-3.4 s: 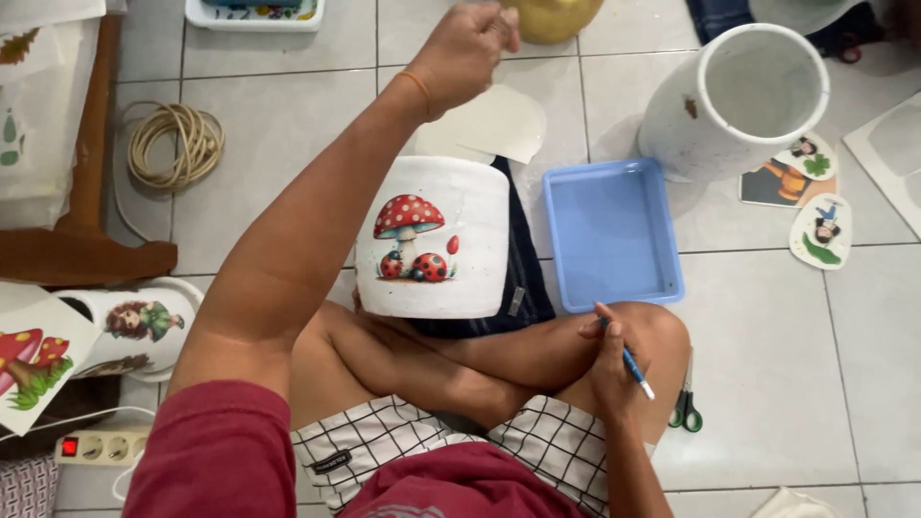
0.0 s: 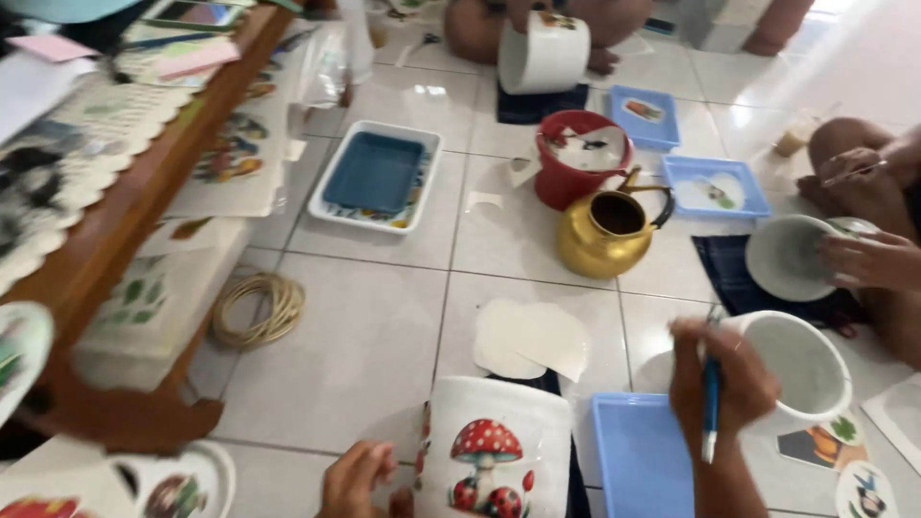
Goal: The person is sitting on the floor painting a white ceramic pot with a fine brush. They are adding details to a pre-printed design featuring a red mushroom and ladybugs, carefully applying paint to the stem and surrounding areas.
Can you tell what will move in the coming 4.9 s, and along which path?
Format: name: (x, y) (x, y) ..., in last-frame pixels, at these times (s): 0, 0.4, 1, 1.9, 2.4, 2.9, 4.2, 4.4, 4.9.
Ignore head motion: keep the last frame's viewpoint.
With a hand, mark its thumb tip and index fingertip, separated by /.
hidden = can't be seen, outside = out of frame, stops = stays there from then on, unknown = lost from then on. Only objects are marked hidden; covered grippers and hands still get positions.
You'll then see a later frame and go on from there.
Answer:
white pot with mushroom and ladybug design: (494, 453) (494, 453) (494, 453) (513, 459) (505, 455) stops
blue-handled fine craft tool: (711, 391) (664, 178) outside outside outside outside outside outside outside
left hand: (382, 465)/(397, 459) (363, 460)/(375, 458) (390, 473)/(375, 435) (482, 490)/(445, 443) (469, 491)/(441, 444) stops
right hand: (680, 318)/(684, 328) (653, 159)/(658, 149) (653, 506)/(641, 487) outside (546, 513)/(556, 510) (544, 504)/(550, 504) (540, 500)/(543, 496) (541, 503)/(545, 497) (542, 510)/(547, 509)

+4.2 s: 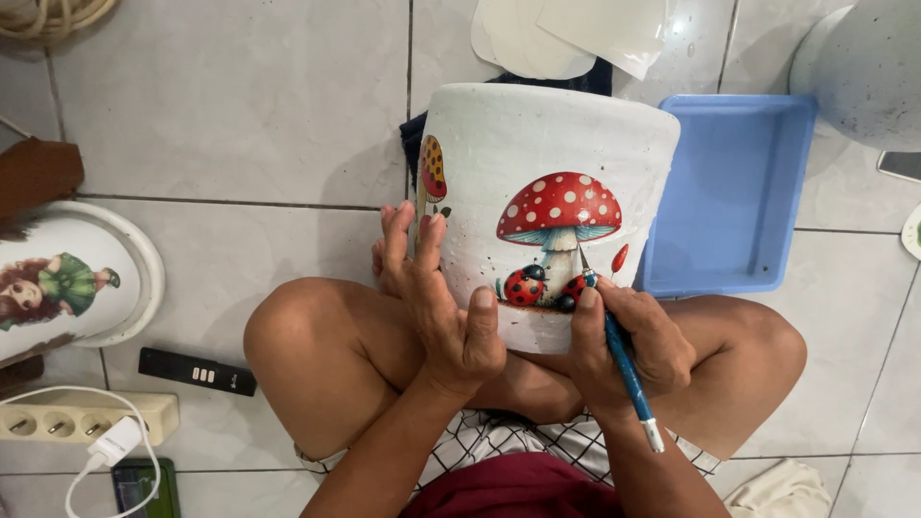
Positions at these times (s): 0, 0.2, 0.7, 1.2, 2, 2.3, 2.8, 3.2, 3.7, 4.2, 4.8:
blue-handled fine craft tool: (623, 357) (621, 359) (625, 363) (739, 267) (716, 254) (715, 253) (739, 249) (647, 369) (631, 360) (630, 360) (621, 368)
right hand: (598, 286)/(602, 278) (596, 288)/(604, 279) (595, 293)/(601, 292) (649, 249)/(654, 245) (631, 243)/(636, 245) (629, 241)/(637, 247) (661, 239)/(661, 243) (615, 310)/(629, 308) (599, 305)/(613, 307) (599, 303)/(611, 306) (593, 308)/(605, 312)

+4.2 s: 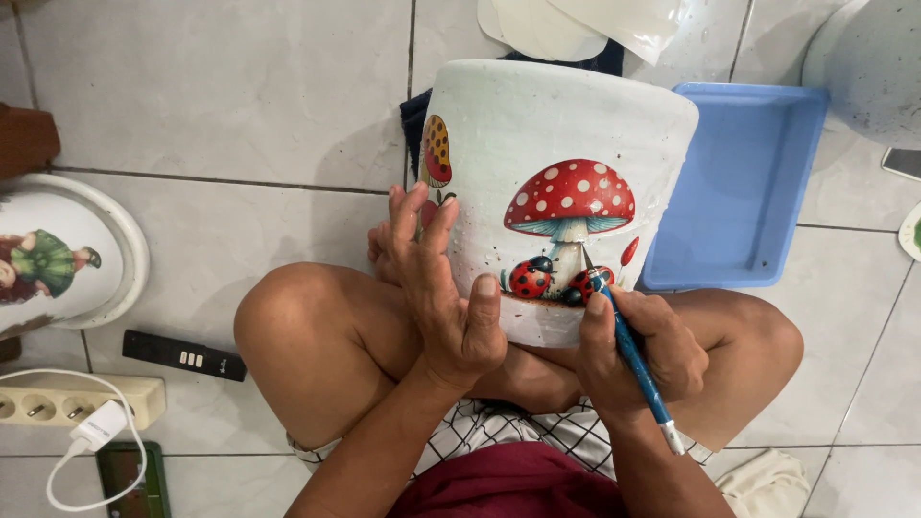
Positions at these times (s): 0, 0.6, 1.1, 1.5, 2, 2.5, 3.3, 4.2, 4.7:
blue-handled fine craft tool: (635, 357) (625, 365) (627, 372) (629, 374) (634, 379) (673, 378) (730, 256) stops
right hand: (605, 298)/(617, 301) (599, 303)/(611, 307) (599, 313)/(612, 315) (601, 318)/(615, 321) (603, 320)/(612, 327) (632, 312)/(622, 318) (640, 257)/(642, 252) stops

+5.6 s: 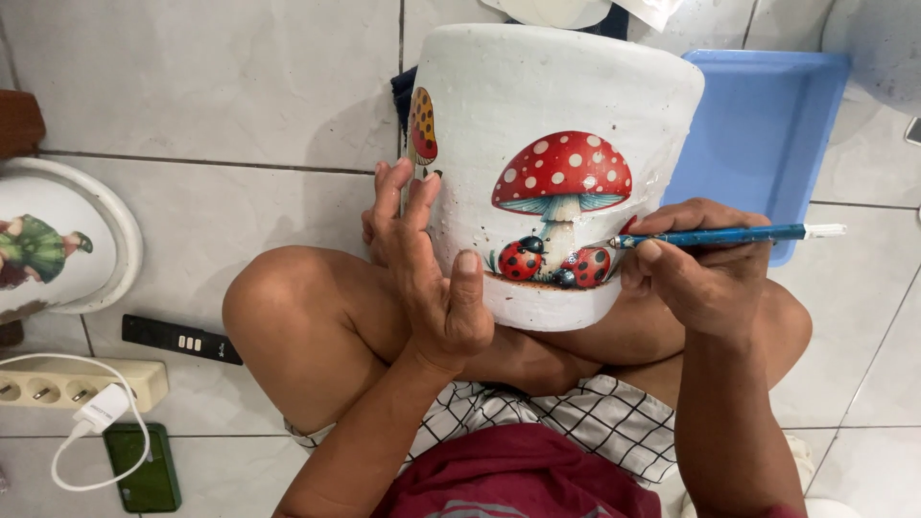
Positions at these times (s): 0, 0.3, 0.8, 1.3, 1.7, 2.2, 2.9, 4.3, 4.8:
blue-handled fine craft tool: (719, 236) (718, 244) (718, 250) (712, 260) (710, 267) (703, 289) (694, 305) (667, 346) (665, 348)
right hand: (641, 241)/(639, 231) (644, 243)/(641, 232) (651, 245)/(642, 236) (652, 250)/(643, 241) (653, 252)/(648, 244) (656, 263)/(645, 255) (653, 272)/(642, 266) (639, 299)/(636, 304) (640, 306)/(642, 307)

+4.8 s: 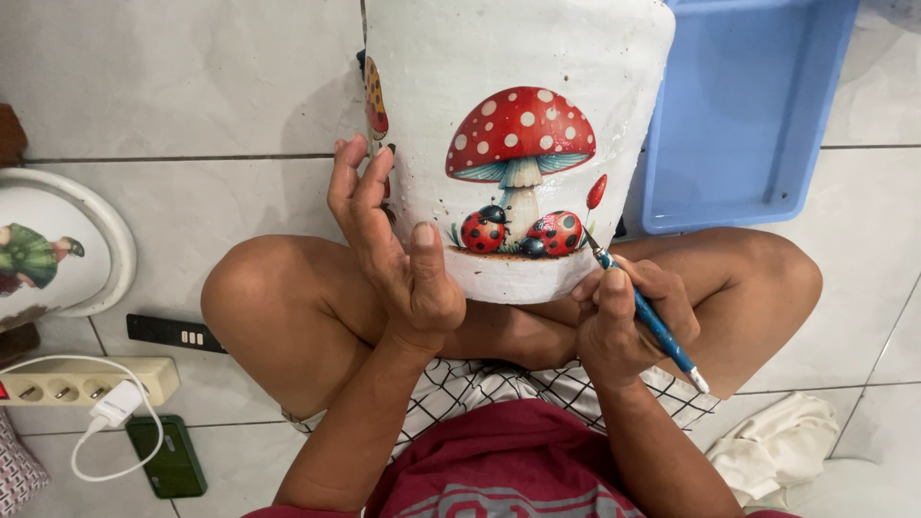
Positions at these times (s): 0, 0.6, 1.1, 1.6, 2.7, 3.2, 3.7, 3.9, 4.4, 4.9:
blue-handled fine craft tool: (649, 315) (669, 332) (634, 325) (633, 325) (618, 337) (620, 340) (632, 329) (664, 320) (662, 303) outside
left hand: (420, 231)/(386, 156) (420, 232)/(387, 158) (419, 230)/(386, 155) (420, 231)/(386, 155) (420, 233)/(387, 158) (418, 234)/(386, 160) (419, 234)/(385, 158) (419, 234)/(385, 158) (420, 233)/(388, 159) (417, 354)/(325, 280)
right hand: (620, 273)/(625, 273) (643, 283)/(646, 270) (610, 261)/(613, 264) (610, 260)/(614, 265) (600, 275)/(605, 279) (601, 276)/(606, 280) (601, 269)/(612, 267) (618, 260)/(632, 254) (615, 235)/(626, 227) outside

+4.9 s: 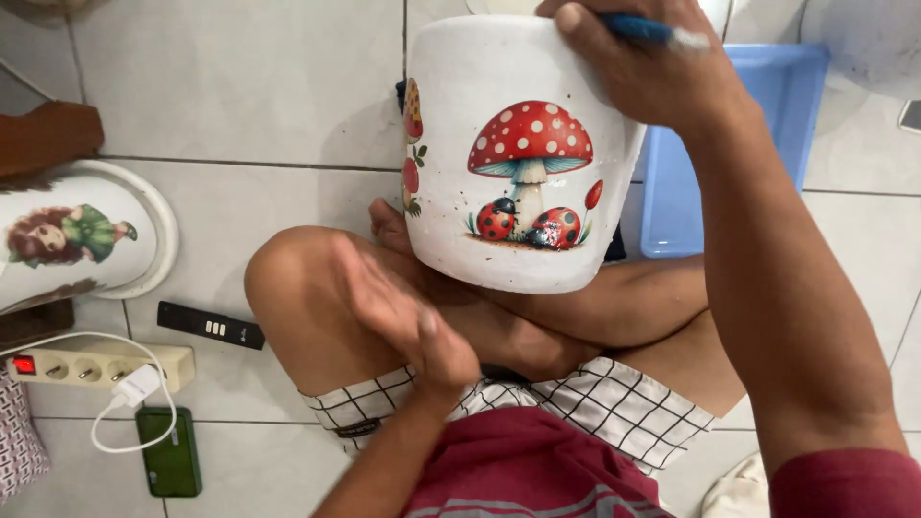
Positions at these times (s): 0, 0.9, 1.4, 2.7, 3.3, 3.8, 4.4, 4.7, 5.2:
white pot with mushroom and ladybug design: (521, 152) (552, 188) (551, 178) (543, 157) stops
blue-handled fine craft tool: (648, 30) (771, 248) (759, 230) (680, 190) (663, 169) (661, 171) (658, 170) (658, 175) (664, 180)
left hand: (431, 314)/(355, 251) (376, 82)/(476, 93) (415, 29)/(421, 88) (558, 189)/(515, 27) (562, 195)/(515, 28) (558, 192)/(515, 26) stops
right hand: (561, 7)/(555, 36) (712, 177)/(696, 175) (703, 163)/(682, 167) (600, 212)/(618, 192) (590, 194)/(605, 175) (585, 195)/(603, 178) (580, 193)/(597, 181) (583, 198)/(600, 179) (589, 196)/(606, 183)

